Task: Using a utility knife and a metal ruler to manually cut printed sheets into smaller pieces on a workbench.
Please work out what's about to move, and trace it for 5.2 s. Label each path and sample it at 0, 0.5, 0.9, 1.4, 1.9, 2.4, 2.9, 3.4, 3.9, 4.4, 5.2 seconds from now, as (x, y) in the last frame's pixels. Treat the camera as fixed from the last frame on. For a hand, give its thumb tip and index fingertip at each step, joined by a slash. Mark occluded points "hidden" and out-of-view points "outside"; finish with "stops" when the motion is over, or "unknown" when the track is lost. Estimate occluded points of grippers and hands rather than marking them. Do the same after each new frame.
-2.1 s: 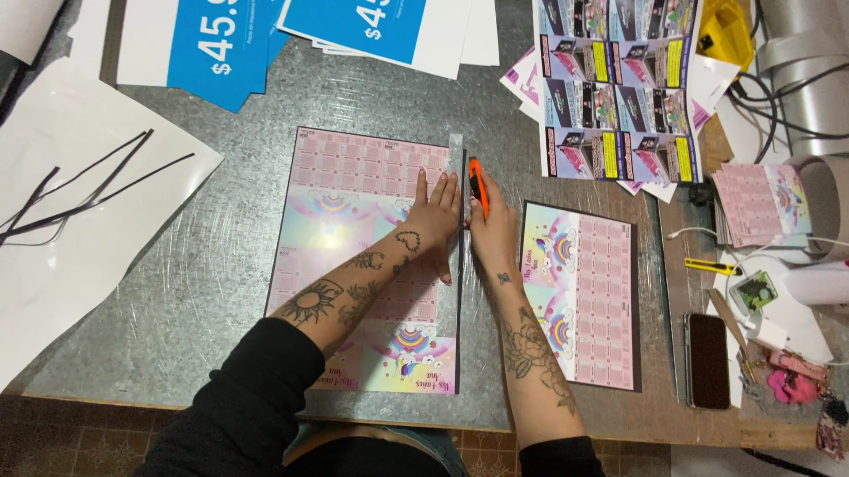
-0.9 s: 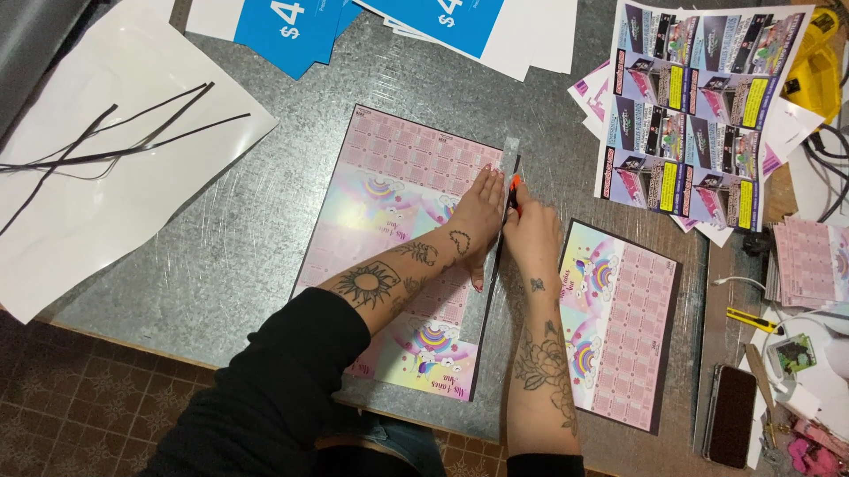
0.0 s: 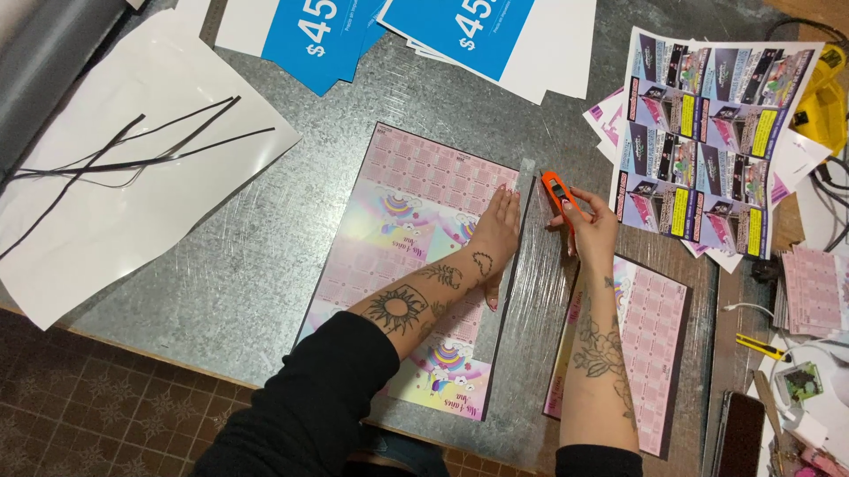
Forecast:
orange utility knife: (561, 201) (569, 213) (560, 214) (561, 215) (574, 216) (537, 219) (578, 247) (554, 324) (510, 392) (497, 397) (496, 395)
metal ruler: (507, 261) (505, 263) (502, 258) (505, 259) (506, 259) (504, 261) (503, 260) (504, 259) (477, 312) (479, 312) (489, 351)
thin black trim strip: (509, 294) (509, 294) (509, 294) (509, 294) (509, 294) (508, 294) (523, 306) (536, 310) stops
left hand: (504, 249)/(520, 213) (504, 249)/(522, 207) (505, 239)/(517, 209) (505, 239)/(521, 210) (496, 306)/(522, 210) (490, 311)/(519, 214) (491, 313)/(518, 211) (492, 316)/(517, 213) (463, 369)/(490, 265) (466, 375)/(490, 282) (475, 420)/(497, 326)
right hand: (567, 201)/(571, 189) (581, 218)/(580, 201) (570, 220)/(568, 203) (575, 218)/(572, 201) (571, 231)/(578, 215) (533, 241)/(539, 223) (570, 271)/(574, 273) (556, 353)/(567, 315) (508, 427)/(518, 392) (494, 437)/(506, 399) (498, 441)/(503, 395)

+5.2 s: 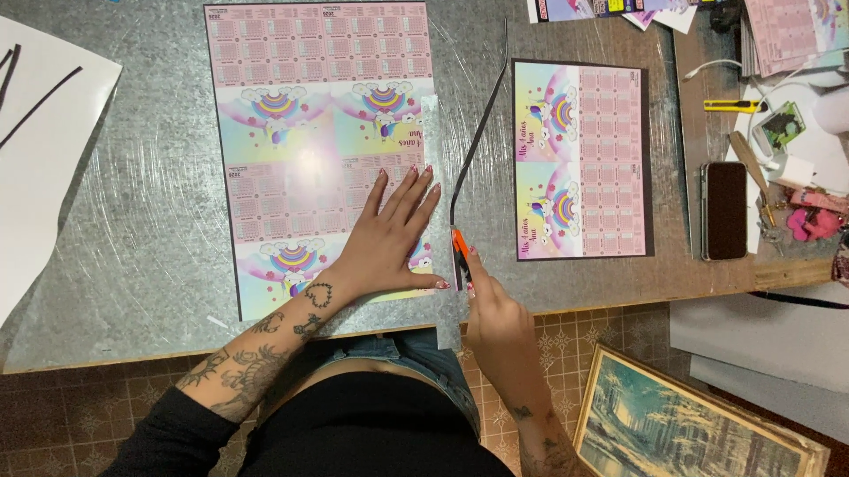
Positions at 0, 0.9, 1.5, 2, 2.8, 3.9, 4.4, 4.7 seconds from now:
metal ruler: (439, 219) (445, 228) (447, 230) stops
left hand: (449, 290)/(439, 189) (461, 306)/(443, 194) (463, 310)/(442, 197) (464, 312)/(442, 200) (460, 284)/(445, 194) stops
right hand: (480, 300)/(471, 256) (498, 291)/(484, 253) stops

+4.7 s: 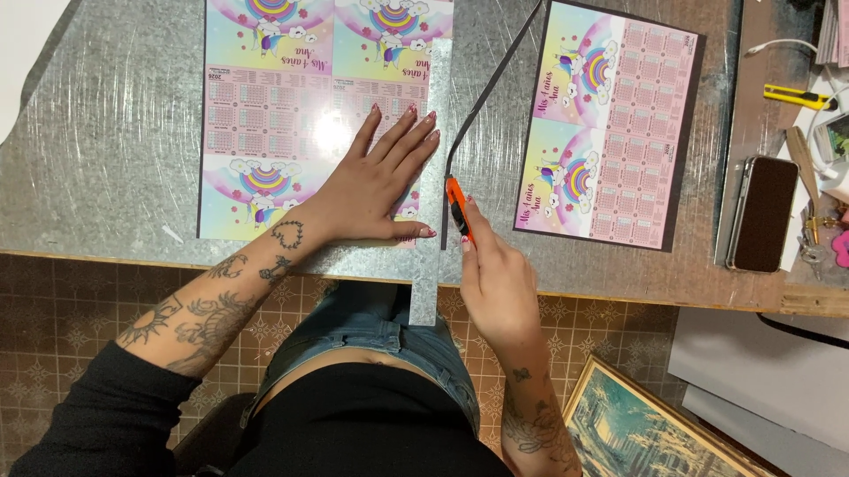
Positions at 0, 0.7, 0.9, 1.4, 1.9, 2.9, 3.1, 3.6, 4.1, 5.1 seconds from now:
orange utility knife: (459, 209) (452, 212) (446, 210) (443, 241) (445, 279) (453, 200) (452, 200) (445, 210) (441, 222) (439, 267)
right hand: (476, 247)/(468, 205) (464, 249)/(460, 206) (456, 251)/(457, 208) (443, 281)/(454, 240) (441, 326)/(453, 283) (463, 249)/(467, 197) (462, 251)/(467, 199) (455, 249)/(455, 200) (444, 263)/(452, 218) (436, 310)/(450, 265)

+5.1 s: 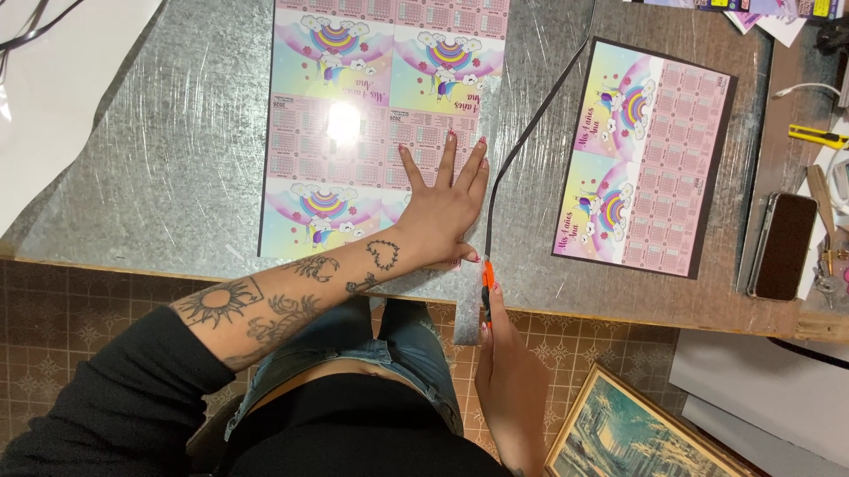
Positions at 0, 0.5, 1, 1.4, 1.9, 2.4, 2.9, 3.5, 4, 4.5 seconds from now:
orange utility knife: (487, 290) (517, 326) (501, 230) (506, 243) (497, 252) (497, 250) (490, 256) (486, 316) (591, 363) (568, 324)
thin black trim strip: (533, 121) (533, 121) (533, 121) (550, 150) (558, 143) (559, 141) (556, 138) (548, 145) (540, 133) (288, 31)
left hand: (471, 258)/(484, 161) (476, 258)/(488, 162) (475, 260)/(490, 166) (475, 262)/(506, 186) (474, 263)/(508, 192) (477, 265)/(508, 191) (476, 262)/(514, 185) (476, 260)/(513, 183) (490, 226)/(514, 163) outside
right hand: (485, 331)/(495, 288) (514, 351)/(524, 302) (510, 271)/(513, 228) (514, 290)/(520, 243) (507, 292)/(511, 246) (505, 291)/(509, 244) (491, 297)/(502, 256) (489, 362)/(496, 312) (582, 388)/(613, 347) (561, 347)/(591, 306)

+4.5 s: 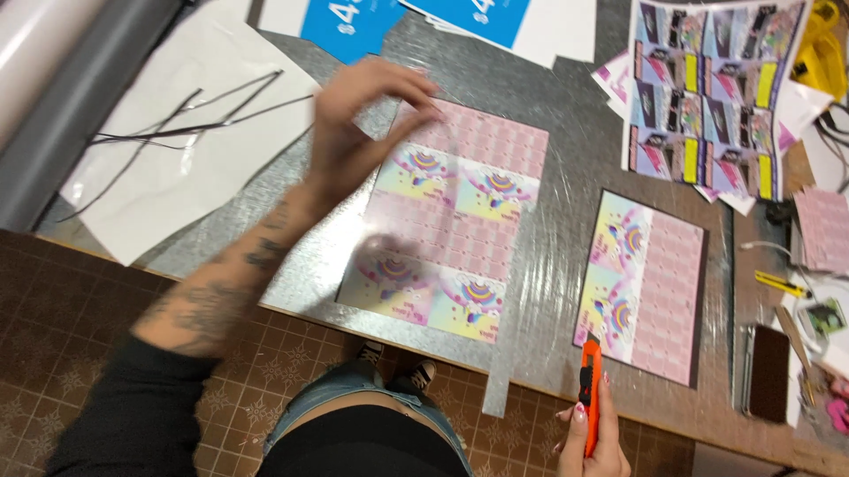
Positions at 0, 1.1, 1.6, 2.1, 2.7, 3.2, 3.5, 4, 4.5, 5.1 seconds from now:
orange utility knife: (589, 391) (542, 393) (533, 386) (585, 398) (539, 398) (542, 387) (581, 420) (593, 409) outside (589, 386)
metal ruler: (512, 307) (512, 307) (515, 302) (569, 306) (570, 298) (570, 298) (569, 305) (570, 308) (653, 336) (551, 266)
large pink unicorn calendar sheet: (451, 209) (451, 209) (451, 209) (451, 209) (451, 209) (451, 209) (451, 210) (459, 180) (409, 213) (421, 231)
thin black trim strip: (448, 152) (199, 131) (202, 145) (234, 127) stops
left hand: (435, 111)/(428, 109) (188, 150)/(146, 154) (178, 151)/(91, 155) (188, 192)/(177, 197) (385, 313)/(398, 338) (448, 347)/(470, 348) (467, 309)/(476, 303) (409, 308)/(415, 288) (265, 241)/(288, 226) (312, 211)/(311, 221)
right hand: (584, 410)/(608, 378) (525, 399)/(531, 416) (497, 399)/(515, 402) (559, 400)/(566, 416) (543, 421)/(544, 390) (542, 406)/(549, 378) (554, 417)/(580, 444) (551, 409)/(565, 419) (636, 449)/(651, 469) (538, 376)/(553, 394)

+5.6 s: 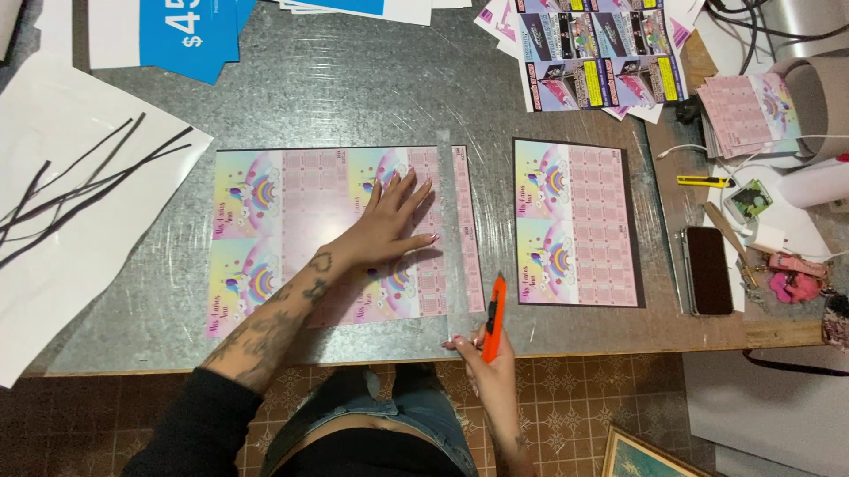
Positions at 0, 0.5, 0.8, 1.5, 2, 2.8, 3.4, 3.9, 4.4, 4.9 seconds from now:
orange utility knife: (495, 319) (500, 397) (481, 396) (474, 399) stops
metal ruler: (452, 238) (467, 233) stops
left hand: (429, 245)/(431, 188) (469, 247)/(464, 169) (472, 245)/(468, 165) (473, 245)/(469, 169) (473, 244)/(469, 168) (466, 264)/(466, 165) stops
right hand: (460, 339)/(476, 345) (494, 361)/(491, 359) (481, 359)/(477, 338) stops

